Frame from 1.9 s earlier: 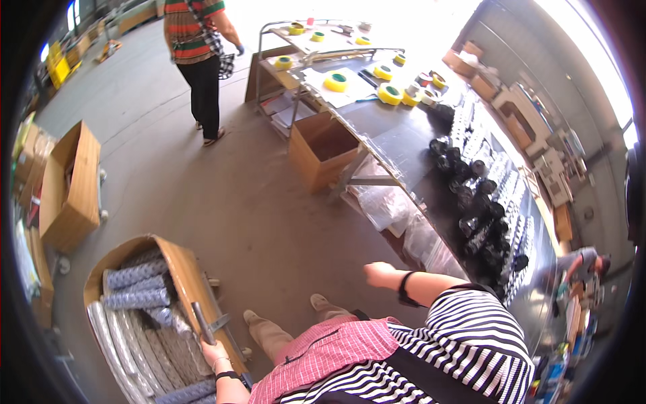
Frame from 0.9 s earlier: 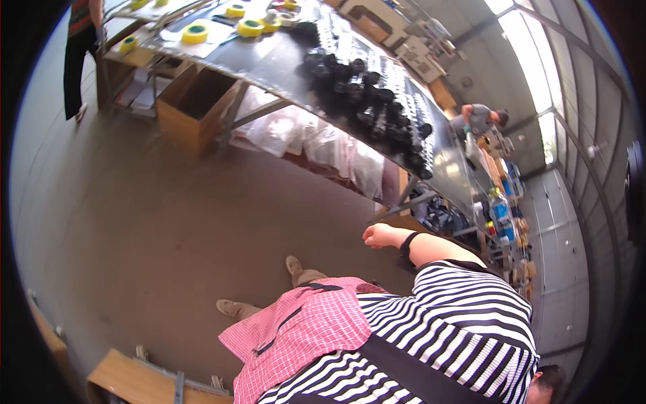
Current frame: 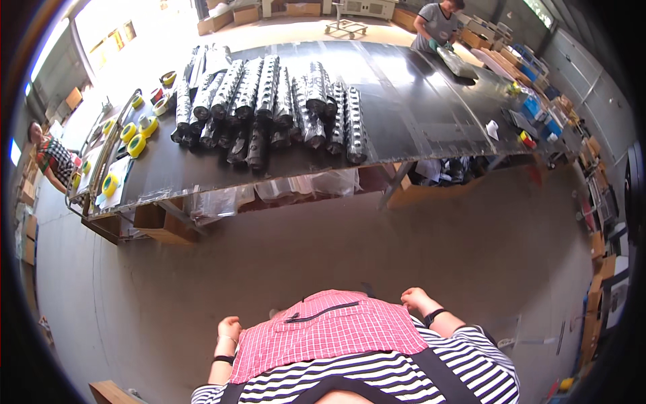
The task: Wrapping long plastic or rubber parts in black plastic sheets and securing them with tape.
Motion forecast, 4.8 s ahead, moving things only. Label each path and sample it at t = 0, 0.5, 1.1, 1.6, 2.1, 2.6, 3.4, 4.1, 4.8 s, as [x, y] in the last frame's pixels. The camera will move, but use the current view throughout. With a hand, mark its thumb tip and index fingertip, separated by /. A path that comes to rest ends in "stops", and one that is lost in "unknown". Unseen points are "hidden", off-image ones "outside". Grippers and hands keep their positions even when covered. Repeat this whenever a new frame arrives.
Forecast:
stack of black plastic bags: hidden hidden [257, 65] [257, 65] [257, 65] [257, 66] [405, 92] [423, 116] [435, 125]
left hand: [238, 322]/[237, 317] [222, 162]/[222, 156] [247, 95]/[242, 86] [248, 88]/[245, 76] [232, 102]/[219, 88] [232, 100]/[219, 88] [214, 108]/[208, 90] [407, 140]/[410, 128] [433, 146]/[432, 135]
right hand: [401, 298]/[400, 297] [381, 188]/[382, 184] [346, 132]/[360, 125] [319, 66]/[321, 60] [270, 78]/[263, 73] [255, 85]/[248, 86] [410, 109]/[408, 109] [438, 137]/[436, 138] [484, 145]/[486, 140]

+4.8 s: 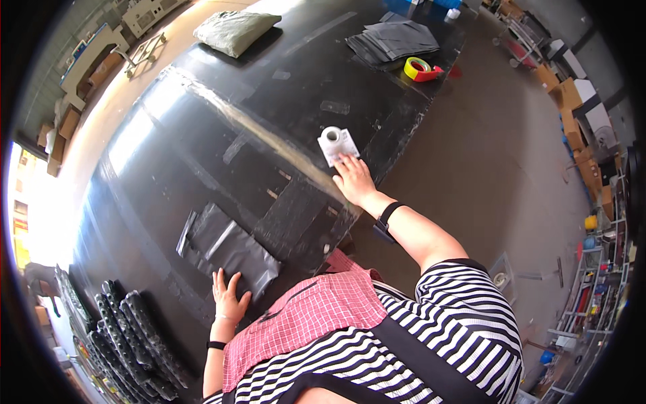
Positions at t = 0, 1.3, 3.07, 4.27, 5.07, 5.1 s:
stack of black plastic bags: [230, 250] [233, 240] [213, 201] [214, 216] [210, 220] [208, 214]
white label roll: [336, 143] [364, 74] [378, 79] stops
left hand: [249, 296]/[238, 274] [268, 276]/[252, 254] [206, 237]/[195, 225] [345, 357]/[349, 353] [351, 370]/[358, 368] [337, 375]/[344, 374]
right hand: [335, 177]/[336, 160] [367, 90]/[362, 79] [204, 203]/[195, 203] [275, 260]/[268, 256] [262, 264]/[257, 265] [258, 265]/[251, 266]

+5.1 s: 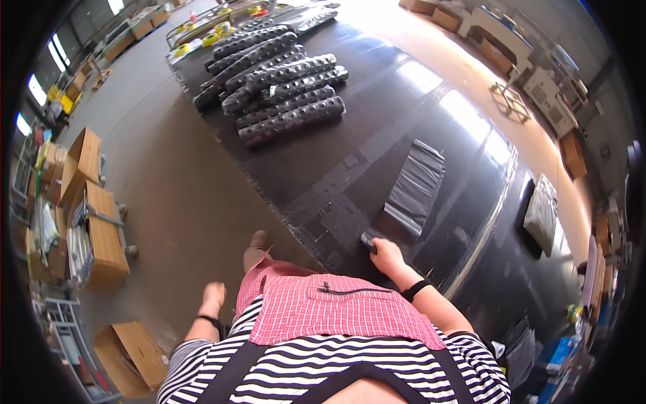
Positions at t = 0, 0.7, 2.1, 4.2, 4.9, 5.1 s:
stack of black plastic bags: [409, 202] [402, 189] stops
black studded roll: [293, 121] [301, 113] [357, 114] [412, 111] [550, 327] [563, 327]
left hand: [224, 285]/[223, 291] [318, 139]/[325, 114] [362, 129]/[364, 100] [398, 171]/[392, 133] [358, 235]/[385, 220] [370, 225]/[394, 205]
right hand: [373, 252]/[372, 245] [396, 214]/[415, 206] [397, 206]/[414, 199] [574, 246]/[581, 241] [551, 327]/[544, 326] [558, 333]/[552, 324]

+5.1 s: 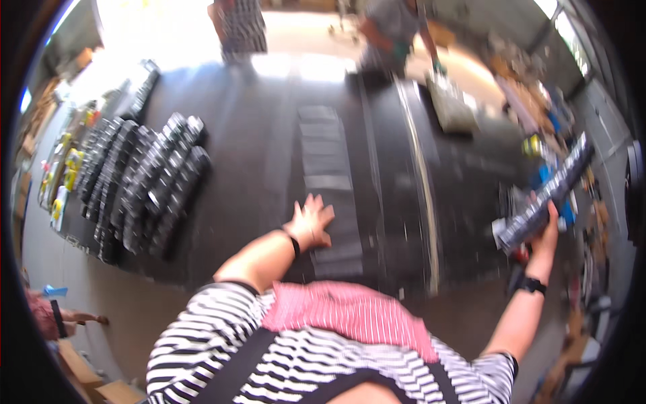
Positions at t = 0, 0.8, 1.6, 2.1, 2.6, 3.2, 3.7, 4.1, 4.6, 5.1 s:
black studded roll: [550, 197] [373, 244] [359, 264] [359, 264] [360, 250] [325, 239] [325, 239] [325, 239] [333, 220] hidden
long black plastic bag: hidden [327, 187] [330, 177] [333, 178] [329, 162] [323, 149] [328, 163] [326, 165] [332, 217] [339, 183]
left hand: [327, 243]/[332, 209] [331, 246]/[332, 233] [329, 232]/[329, 229] [332, 237]/[335, 232] [331, 220]/[328, 218] [328, 186]/[322, 177] [320, 209]/[320, 206] [309, 211]/[306, 204] [307, 279]/[306, 278] [320, 245]/[318, 244]
right hand: [548, 202]/[536, 196] [373, 270]/[386, 246] [371, 306]/[381, 275] [371, 304]/[370, 284] [358, 266]/[360, 253] [342, 199]/[343, 195] [344, 222]/[342, 218] [340, 227]/[338, 223] [341, 288]/[339, 286] [349, 248]/[347, 248]

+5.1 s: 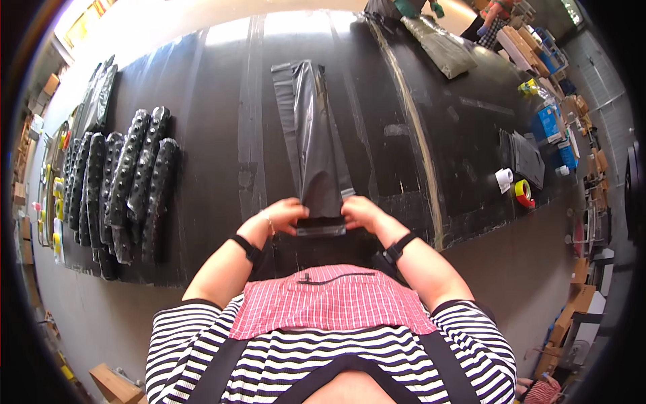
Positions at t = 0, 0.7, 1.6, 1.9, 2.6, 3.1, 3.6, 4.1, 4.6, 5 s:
black studded roll: [157, 198] [157, 198] [157, 198] [157, 198] [157, 198] [157, 198] [157, 198] [154, 183] [160, 185] [249, 150]
long black plastic bag: [317, 141] [316, 147] [310, 141] [315, 139] [312, 125] [314, 114] [311, 114] [373, 130] [445, 161] [453, 169]
left hand: [307, 213]/[305, 211] [303, 215]/[301, 216] [293, 207]/[321, 194] [292, 199]/[319, 185] [294, 171]/[295, 178] [308, 166]/[302, 147] [303, 197]/[298, 170] [158, 198]/[146, 181] [163, 206]/[151, 194] [251, 144]/[249, 141]
right hand: [339, 211]/[338, 211] [310, 228]/[310, 223] [410, 314]/[412, 314] [371, 219]/[367, 212] [338, 170]/[339, 172] [333, 156]/[337, 143] [306, 151]/[337, 137] [381, 155]/[396, 147] [433, 202]/[459, 187] [405, 167]/[412, 148]

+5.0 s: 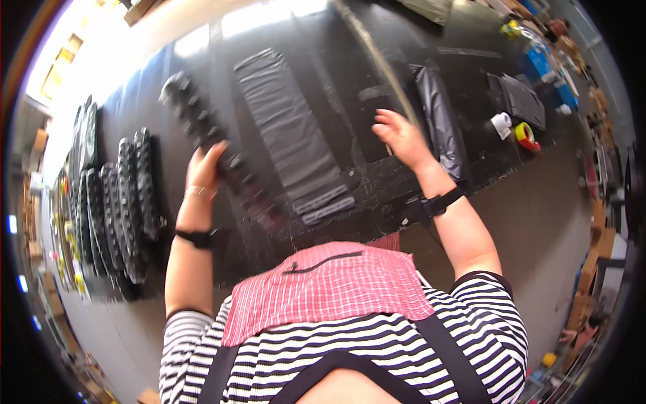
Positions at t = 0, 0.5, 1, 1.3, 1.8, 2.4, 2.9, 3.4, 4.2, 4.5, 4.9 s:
black studded roll: [220, 151] [347, 185] [352, 204] [350, 220] [347, 208] [310, 182] [308, 192] hidden hidden hidden hidden
long black plastic bag: [289, 131] [281, 127] [281, 124] [283, 121] [283, 121] [271, 100] [273, 113] [298, 108] [295, 127] stops
left hand: [221, 145]/[221, 143] [311, 195]/[308, 185] [308, 190]/[305, 188] [303, 181]/[300, 179] [306, 185]/[288, 173] [291, 167]/[288, 169] [291, 192]/[290, 192] [298, 179]/[295, 183] [299, 196]/[299, 201] [300, 198]/[301, 202] [283, 188]/[304, 167]
right hand: [381, 131]/[386, 110] [375, 239]/[381, 200] [382, 257]/[389, 220] [385, 263]/[388, 230] [386, 264]/[380, 236] [317, 186]/[331, 166] [326, 176]/[322, 174] [338, 168]/[335, 165] [304, 216]/[302, 212] [394, 259]/[395, 259] [390, 224]/[389, 221]

